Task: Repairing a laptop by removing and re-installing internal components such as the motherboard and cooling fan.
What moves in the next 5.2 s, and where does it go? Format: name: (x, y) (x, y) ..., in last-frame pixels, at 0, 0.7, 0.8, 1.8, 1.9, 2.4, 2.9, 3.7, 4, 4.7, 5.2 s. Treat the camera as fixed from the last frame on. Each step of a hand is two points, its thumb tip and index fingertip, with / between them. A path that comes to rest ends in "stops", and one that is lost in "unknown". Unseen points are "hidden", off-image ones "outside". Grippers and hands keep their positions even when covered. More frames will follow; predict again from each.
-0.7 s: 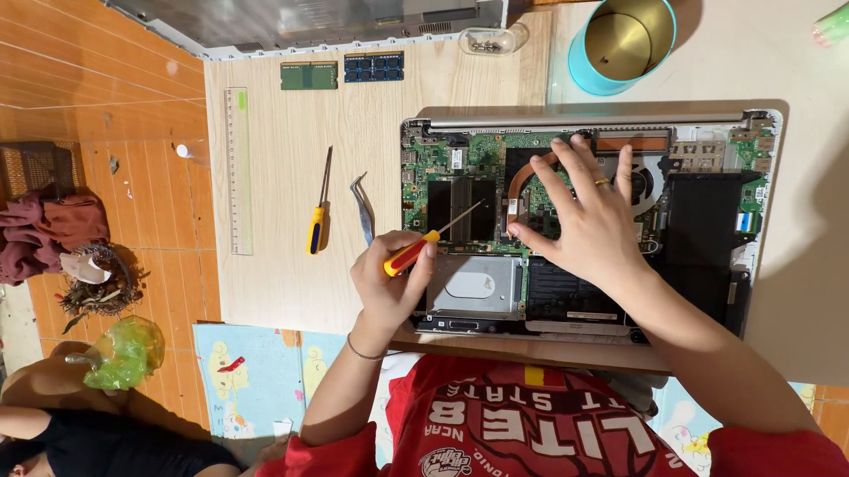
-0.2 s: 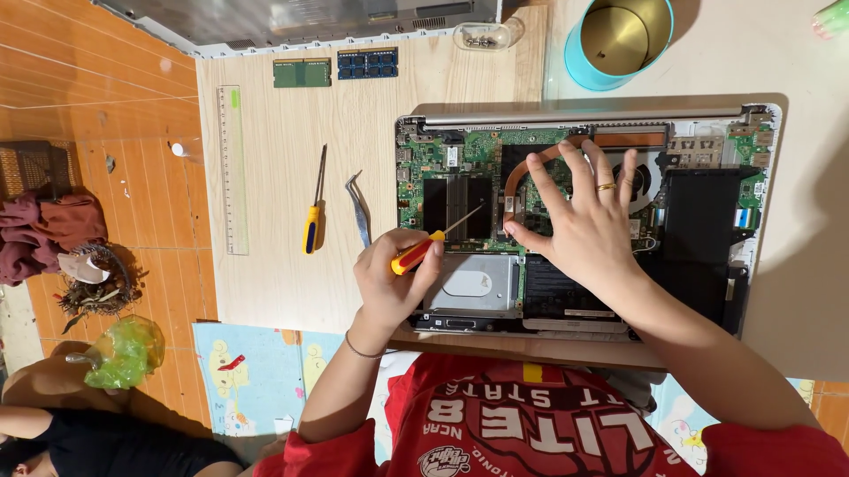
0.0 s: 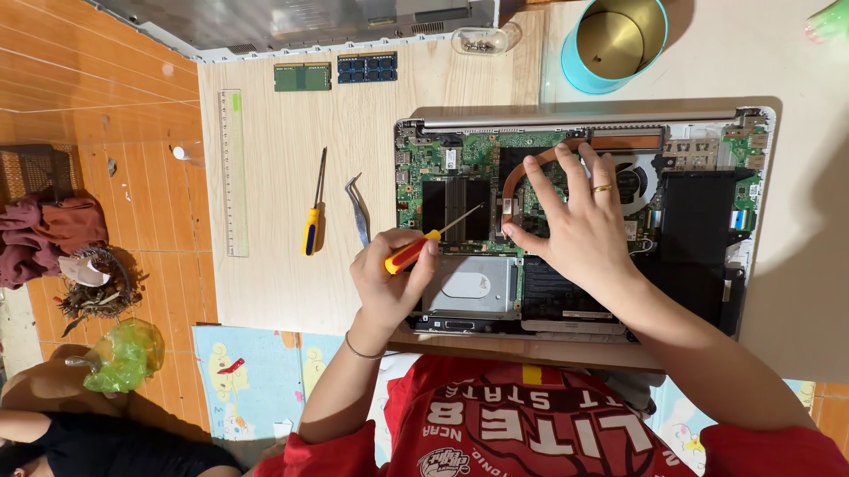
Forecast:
red and yellow screwdriver: (426, 240) (426, 240) (424, 240) (423, 209) (423, 209) (422, 208) (423, 211) (482, 204) hidden hidden hidden
left hand: (435, 242)/(416, 237) (435, 241)/(417, 239) (431, 239)/(415, 239) (413, 206)/(410, 208) (413, 206)/(410, 208) (410, 205)/(408, 207) (415, 210)/(409, 210) (482, 210)/(461, 202) (496, 227)/(498, 222) (506, 217)/(505, 203) (498, 214)/(493, 198)
right hand: (506, 228)/(529, 162) (505, 229)/(530, 160) (506, 229)/(530, 160) (506, 228)/(531, 162) (506, 228)/(530, 161) (506, 228)/(530, 162) (506, 229)/(499, 191) (507, 227)/(501, 191) (514, 230)/(519, 204) (511, 230)/(515, 185) (512, 231)/(516, 195)

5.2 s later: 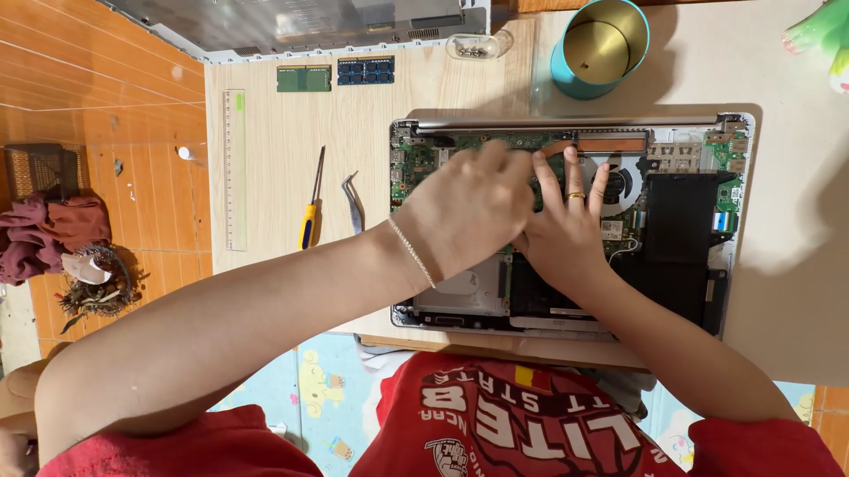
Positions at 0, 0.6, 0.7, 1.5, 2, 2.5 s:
left hand: (491, 204)/(487, 190) (497, 198)/(495, 187) (499, 204)/(526, 174) (504, 215)/(512, 195) (499, 204)/(515, 181) (495, 218)/(507, 217)
right hand: (507, 230)/(512, 196) (503, 227)/(506, 186) (505, 230)/(511, 188) (508, 223)/(515, 180) (504, 223)/(511, 179) (508, 218)/(517, 184)

